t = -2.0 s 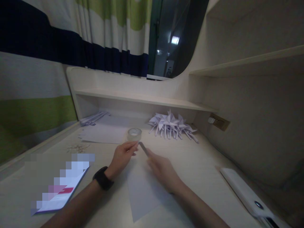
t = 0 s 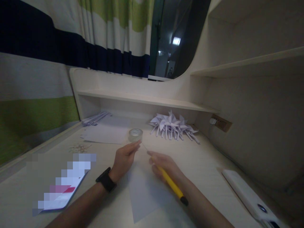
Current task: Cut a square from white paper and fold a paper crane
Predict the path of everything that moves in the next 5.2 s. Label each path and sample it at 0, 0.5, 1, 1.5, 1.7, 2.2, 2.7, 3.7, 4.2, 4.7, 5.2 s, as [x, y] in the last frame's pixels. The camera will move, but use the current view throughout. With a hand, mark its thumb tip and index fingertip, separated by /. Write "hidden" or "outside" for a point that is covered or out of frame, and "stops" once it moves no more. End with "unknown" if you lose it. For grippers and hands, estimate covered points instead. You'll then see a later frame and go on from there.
yellow utility knife: [164, 174] [155, 162] [165, 163] [156, 166] [155, 176] [145, 155] [159, 149] [162, 152] [170, 156] [174, 168] [174, 168]
thin white paper strip: [139, 144] [139, 145] [140, 149] [138, 146] [136, 145] [136, 148] [133, 149] [133, 152] stops
white paper square, folded diagonally: [145, 193] [145, 193] [145, 193] [145, 193] [145, 193] [145, 193] [145, 193] [145, 193] [145, 193] [144, 196] [139, 178]
left hand: [137, 148]/[142, 142] [139, 147]/[141, 142] [138, 150]/[142, 148] [138, 147]/[142, 143] [137, 146]/[141, 141] [138, 148]/[141, 145] [139, 144]/[141, 145] [148, 148]/[149, 149] unknown
right hand: [154, 158]/[148, 154] [151, 166]/[148, 149] [158, 164]/[149, 155] [151, 165]/[147, 149] [150, 159]/[145, 149] [156, 164]/[148, 153] [162, 156]/[156, 145] [166, 158]/[159, 147] [163, 165]/[163, 165] [160, 185]/[160, 185] [174, 171]/[173, 171]

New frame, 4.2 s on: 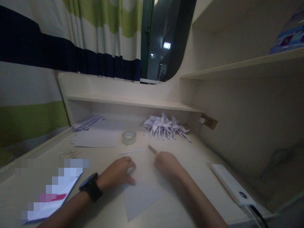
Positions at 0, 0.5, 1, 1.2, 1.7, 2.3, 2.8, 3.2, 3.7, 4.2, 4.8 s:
yellow utility knife: [158, 154] [160, 163] stops
white paper square, folded diagonally: [139, 195] [138, 195] [132, 177] [145, 157] [153, 152] [143, 155] [144, 156] [144, 155] [145, 153] [144, 159] [148, 155]
right hand: [156, 164]/[157, 165] [154, 184]/[153, 183] [165, 169]/[165, 169] [156, 153]/[155, 147] [157, 145]/[156, 148] [150, 151]/[149, 156] [148, 152]/[149, 158] [150, 150]/[151, 156] [151, 150]/[150, 156] [151, 151]/[151, 150] [148, 155]/[149, 151]

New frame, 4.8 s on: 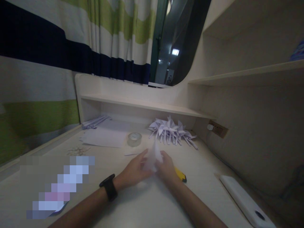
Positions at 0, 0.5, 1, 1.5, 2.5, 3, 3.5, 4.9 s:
white paper square, folded diagonally: [154, 158] [148, 157] [149, 158] [148, 161] [145, 173] [145, 187] [145, 180] [147, 162]
left hand: [153, 173]/[150, 150] [140, 149]/[143, 148] [140, 152]/[142, 148] [139, 154]/[140, 155] [137, 162]/[145, 152] [144, 165]/[146, 167] [147, 165]/[150, 163] [142, 159]/[146, 154]
right hand: [154, 159]/[154, 155] [156, 156]/[156, 152] [159, 156]/[158, 156] [160, 159]/[159, 147] [163, 172]/[159, 168] [166, 183]/[155, 171] [157, 168]/[155, 166] [157, 166]/[154, 160]

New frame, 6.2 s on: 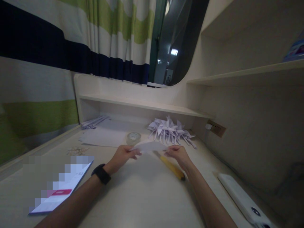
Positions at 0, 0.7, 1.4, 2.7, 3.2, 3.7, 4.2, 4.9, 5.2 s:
white paper square, folded diagonally: [150, 148] [159, 150] [151, 163] [152, 162] [152, 162] [154, 164] [153, 162] stops
left hand: [141, 150]/[142, 154] [153, 164]/[154, 167] [146, 154]/[145, 156] [145, 155]/[145, 151] [145, 154]/[146, 152] [145, 155]/[147, 153] [144, 155]/[145, 152] [144, 154]/[143, 151] [144, 155]/[143, 150]
right hand: [167, 150]/[165, 150] [161, 149]/[159, 145] [151, 161]/[152, 152] [152, 158]/[156, 152] [152, 158]/[156, 151] [164, 149]/[165, 150] [170, 144]/[169, 147] stops

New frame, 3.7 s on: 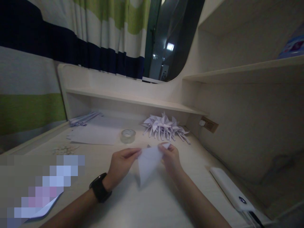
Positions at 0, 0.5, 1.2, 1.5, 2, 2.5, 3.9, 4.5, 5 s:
white paper square, folded diagonally: [149, 161] [148, 159] [147, 158] [147, 160] [148, 160] [149, 160] [155, 149] [154, 145] [153, 147]
left hand: [140, 152]/[142, 150] [139, 152]/[140, 149] [139, 152]/[138, 148] [139, 152]/[138, 147] [139, 153]/[139, 149] [140, 154]/[141, 151] [155, 134]/[160, 132] [151, 134]/[156, 131] [150, 133]/[153, 130]
right hand: [160, 146]/[161, 146] [165, 141]/[164, 143] [165, 141]/[163, 142] [165, 141]/[163, 143] [166, 140]/[164, 142] [166, 139]/[164, 143] [160, 131]/[159, 133] [161, 120]/[161, 122] [158, 122]/[159, 123]

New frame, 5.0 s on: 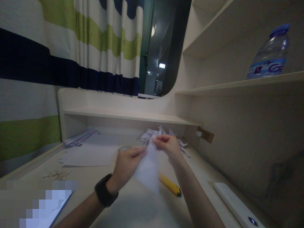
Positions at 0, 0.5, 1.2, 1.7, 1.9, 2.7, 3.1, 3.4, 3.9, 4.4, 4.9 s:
white paper square, folded diagonally: [149, 167] [149, 166] [147, 164] [145, 164] [146, 165] [142, 157] [139, 155] [138, 155] [135, 153] [133, 153] [131, 167]
left hand: [146, 152]/[149, 148] [146, 151]/[148, 147] [143, 148]/[144, 145] [143, 148]/[144, 144] [144, 149]/[145, 146] [139, 145]/[139, 142] [136, 142]/[136, 140] [136, 142]/[135, 139] [134, 140]/[132, 137] [132, 139]/[131, 137] [130, 152]/[129, 150]
right hand: [152, 139]/[154, 140] [152, 139]/[153, 140] [149, 142]/[149, 143] [149, 140]/[149, 142] [149, 140]/[151, 144] [145, 145]/[147, 149] [143, 148]/[145, 152] [143, 149]/[145, 153] [141, 151]/[144, 155] [140, 154]/[143, 158] [139, 172]/[143, 177]

